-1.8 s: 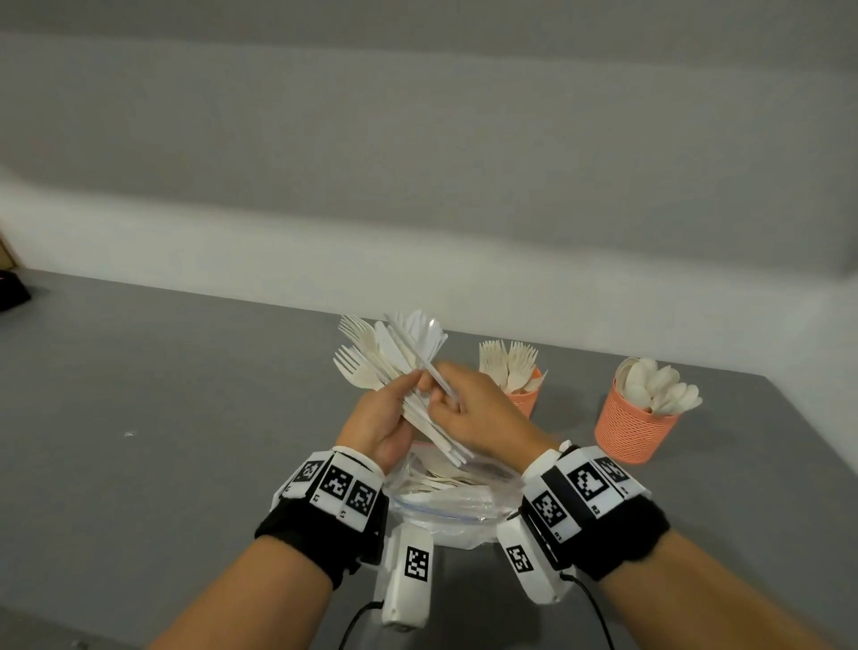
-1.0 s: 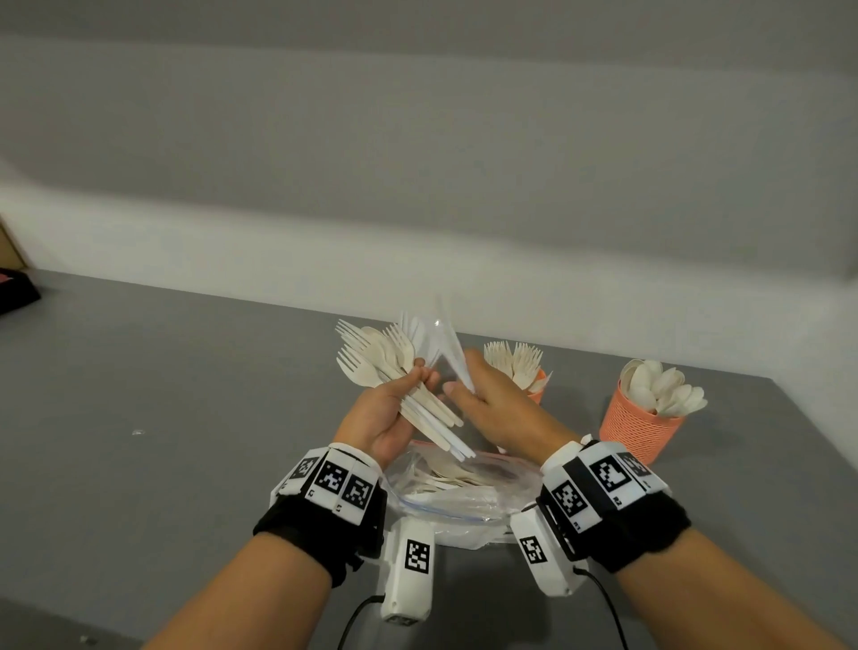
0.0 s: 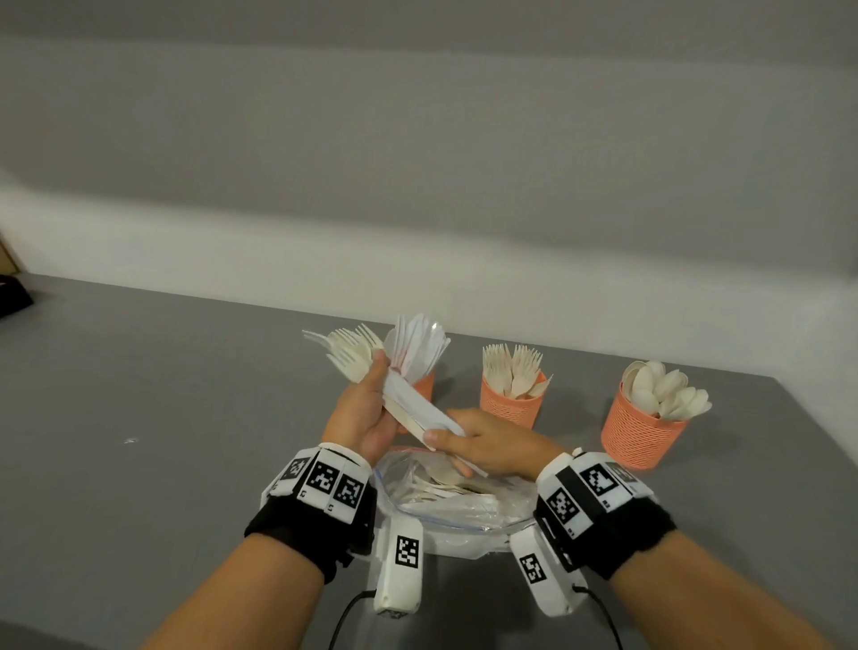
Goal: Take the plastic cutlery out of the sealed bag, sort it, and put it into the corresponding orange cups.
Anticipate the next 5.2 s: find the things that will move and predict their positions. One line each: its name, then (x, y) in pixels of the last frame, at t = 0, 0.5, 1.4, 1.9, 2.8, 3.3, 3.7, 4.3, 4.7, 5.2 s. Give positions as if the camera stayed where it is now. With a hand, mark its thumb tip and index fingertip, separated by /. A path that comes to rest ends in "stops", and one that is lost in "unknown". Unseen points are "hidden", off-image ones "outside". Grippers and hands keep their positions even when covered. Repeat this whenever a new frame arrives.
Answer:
bunch of cream plastic forks: (365, 365) (319, 366) (354, 364) (423, 366) (472, 393) (470, 403) (495, 377) (506, 388) (571, 346) (559, 313)
bunch of white plastic knives: (422, 413) (447, 299) (396, 346) hidden hidden hidden hidden hidden hidden hidden
few cream plastic spoons: hidden hidden hidden hidden hidden hidden hidden hidden (453, 381) (415, 381)
left hand: (381, 349)/(412, 356) (325, 344)/(335, 355) (365, 344)/(376, 351) (440, 356)/(454, 343) (498, 383)/(519, 382) (509, 400)/(529, 403) (502, 400)/(517, 388) (501, 387)/(514, 373) (462, 371)/(478, 372) (425, 370)/(443, 371)
right hand: (422, 433)/(434, 453) (425, 305)/(425, 322) (390, 306)/(383, 301) (439, 339)/(431, 351) (531, 326)/(531, 336) (562, 329)/(543, 333) (474, 382)/(488, 375) (484, 366)/(484, 361) (562, 311)/(562, 309) (538, 309)/(555, 295)

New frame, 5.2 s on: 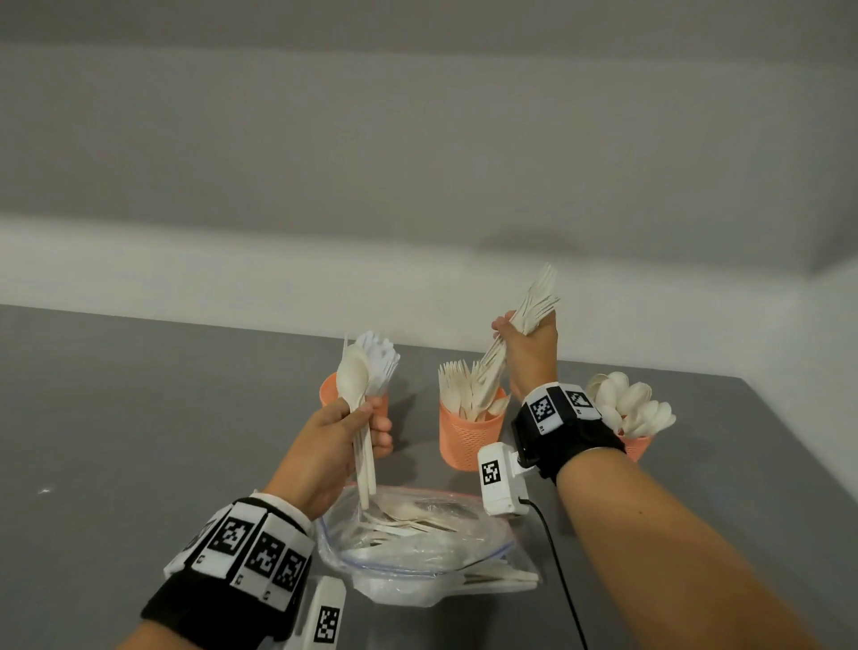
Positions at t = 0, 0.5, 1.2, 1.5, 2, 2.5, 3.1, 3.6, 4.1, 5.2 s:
clear plastic zip bag: (422, 547) (422, 547) (422, 547) (422, 547) (422, 547) (422, 547) (422, 547) (422, 547) (422, 547) (420, 577)
bunch of cream plastic forks: (520, 328) (485, 364) hidden hidden hidden hidden hidden hidden hidden hidden
few cream plastic spoons: (359, 415) (365, 419) (445, 407) hidden hidden hidden hidden (608, 399) hidden hidden
bunch of mixed plastic cutlery: hidden hidden hidden hidden (409, 530) (409, 530) (409, 530) (409, 530) (409, 530) (430, 544)
left hand: (371, 401)/(390, 402) (379, 403)/(392, 404) (451, 391)/(471, 423) unknown
right hand: (497, 325)/(515, 309) (461, 350)/(482, 319) (425, 380)/(433, 341) unknown

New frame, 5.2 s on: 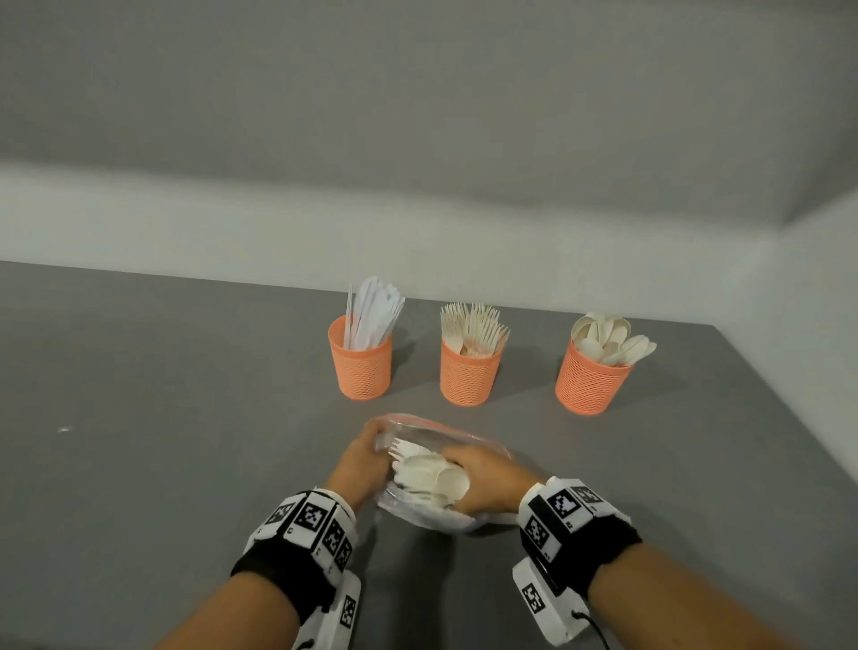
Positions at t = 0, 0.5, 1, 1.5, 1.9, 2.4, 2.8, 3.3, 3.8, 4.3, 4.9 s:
clear plastic zip bag: (432, 489) (437, 480) (437, 476) (448, 472) (447, 465) (437, 442) (442, 454) (439, 458) (435, 441) (424, 435) (443, 455)
bunch of mixed plastic cutlery: (432, 476) (447, 454) (455, 441) (458, 440) (470, 430) (533, 380) (442, 426) (452, 431) (497, 416) (509, 393) (535, 351)
left hand: (389, 452)/(401, 437) (390, 494)/(410, 436) (415, 450)/(407, 433) (418, 445)/(414, 413) (408, 445)/(402, 392) (399, 469)/(359, 395) (401, 465)/(397, 398) (401, 471)/(405, 419) (398, 441)/(399, 435) (351, 435)/(357, 419) (405, 416)/(373, 417)
right hand: (448, 501)/(436, 467) (457, 480)/(453, 439) (467, 473)/(459, 441) (465, 470)/(468, 454) (461, 472)/(463, 445) (510, 368)/(502, 369) (452, 457)/(443, 430) (471, 467)/(466, 441) (472, 439)/(471, 412) (484, 403)/(489, 381) (507, 342)/(506, 331)

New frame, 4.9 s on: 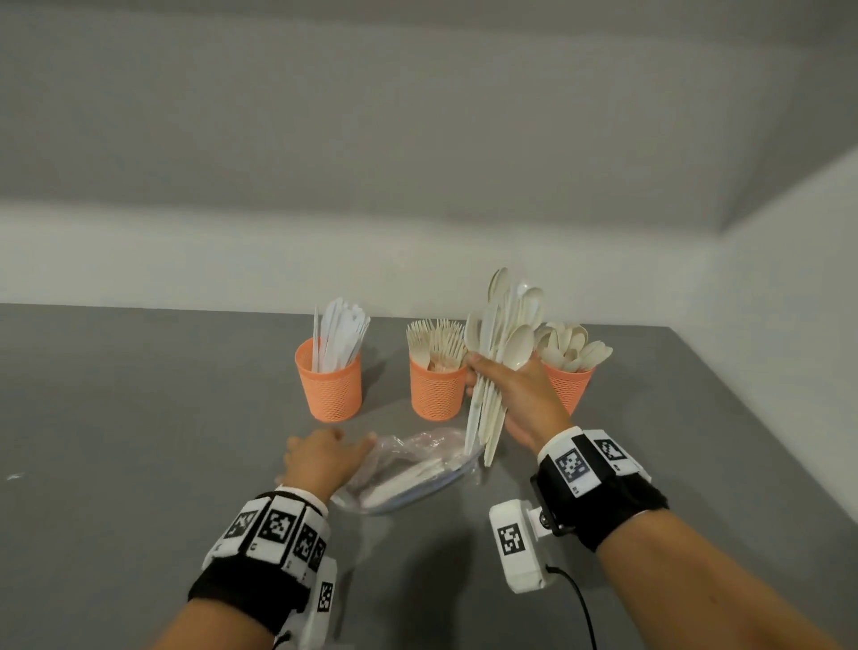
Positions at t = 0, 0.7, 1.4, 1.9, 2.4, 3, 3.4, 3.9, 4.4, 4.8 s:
clear plastic zip bag: (408, 470) (375, 474) stops
bunch of mixed plastic cutlery: (500, 362) (395, 395) (356, 405) (351, 396) (363, 394) (369, 389) (361, 392) (348, 384) (331, 376) (316, 378)
bunch of white plastic knives: hidden hidden hidden hidden (377, 358) (402, 349) (381, 353) (385, 350) (357, 363) (366, 380)
left hand: (374, 435)/(343, 438) (428, 399)/(435, 381) (369, 373)/(392, 381) (362, 361)/(388, 368) (375, 356)/(402, 366) (384, 360)/(407, 350) (385, 375)/(397, 359) (374, 366)/(384, 351) (360, 356)/(378, 356) (338, 364)/(347, 349)
right hand: (467, 355)/(466, 345) (371, 459)/(384, 450) (371, 419)/(379, 408) (361, 412)/(368, 398) (396, 384)/(401, 387) (381, 374)/(387, 362) (389, 366)/(391, 379) (377, 378)/(379, 372) (377, 411)/(390, 405) (386, 424)/(384, 425)

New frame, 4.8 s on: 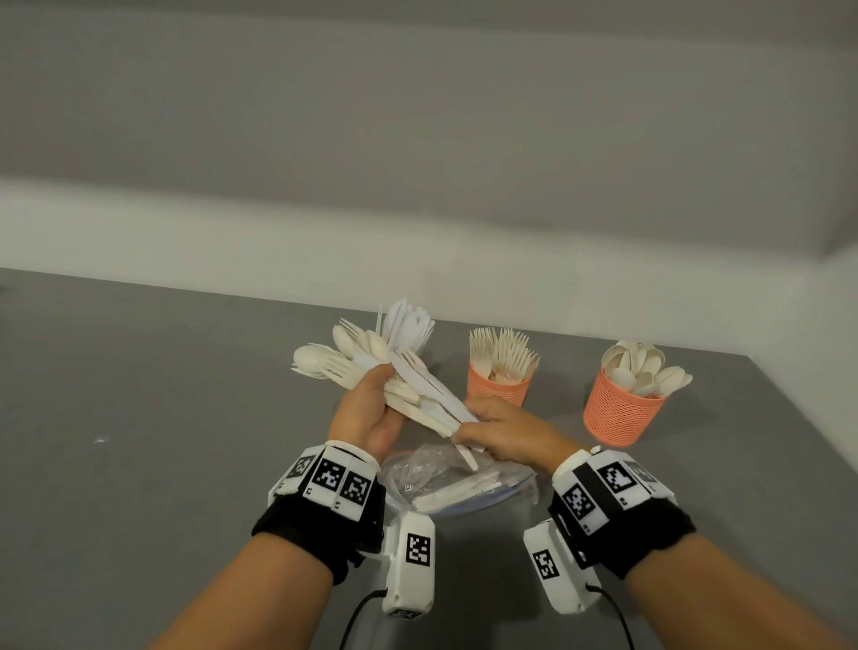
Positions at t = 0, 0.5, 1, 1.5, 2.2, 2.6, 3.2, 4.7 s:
bunch of mixed plastic cutlery: (378, 379) (381, 383) (384, 399) (314, 378) (291, 378) (306, 381) (356, 368) (426, 382)
bunch of white plastic knives: (429, 386) (420, 386) (417, 375) (440, 260) (395, 277) (383, 338) hidden hidden
left hand: (401, 367)/(410, 352) (400, 362)/(419, 360) (412, 385)/(425, 378) (342, 374)/(348, 360) (323, 379)/(324, 363) (338, 382)/(343, 370) (387, 365)/(396, 340) (447, 385)/(457, 361)
right hand: (446, 434)/(444, 434) (439, 424)/(427, 425) (419, 403)/(409, 403) (421, 270)/(413, 280) (377, 282)/(378, 274) (386, 304)/(371, 299) (386, 386)/(379, 383) (455, 385)/(441, 371)

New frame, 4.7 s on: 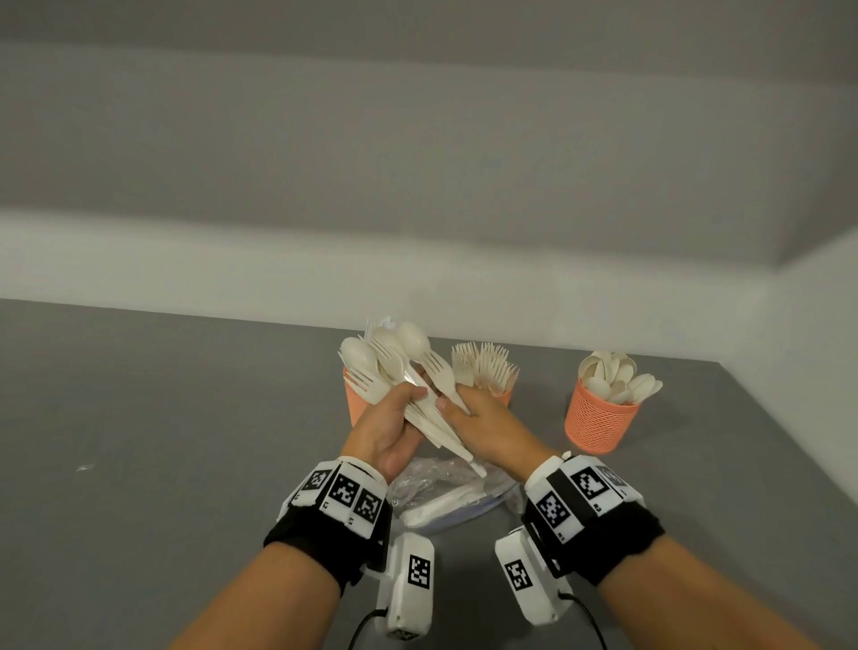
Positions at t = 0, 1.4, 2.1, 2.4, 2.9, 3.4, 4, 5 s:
bunch of mixed plastic cutlery: (408, 393) (371, 388) (273, 398) (286, 403) (295, 394) (343, 392) (421, 400) (434, 396)
single white plastic knife: hidden hidden (407, 395) (404, 292) (362, 348) hidden hidden hidden
left hand: (428, 394)/(437, 371) (390, 374)/(376, 351) (295, 383)/(285, 365) (309, 386)/(307, 361) (322, 385)/(323, 355) (360, 364)/(368, 353) (441, 383)/(456, 369) (456, 376)/(480, 380)
right hand: (435, 394)/(422, 381) (427, 436)/(425, 411) (426, 414)/(413, 413) (395, 300)/(393, 298) (370, 322)/(361, 318) (392, 408)/(393, 412) (438, 405)/(436, 395) (438, 395)/(437, 391)

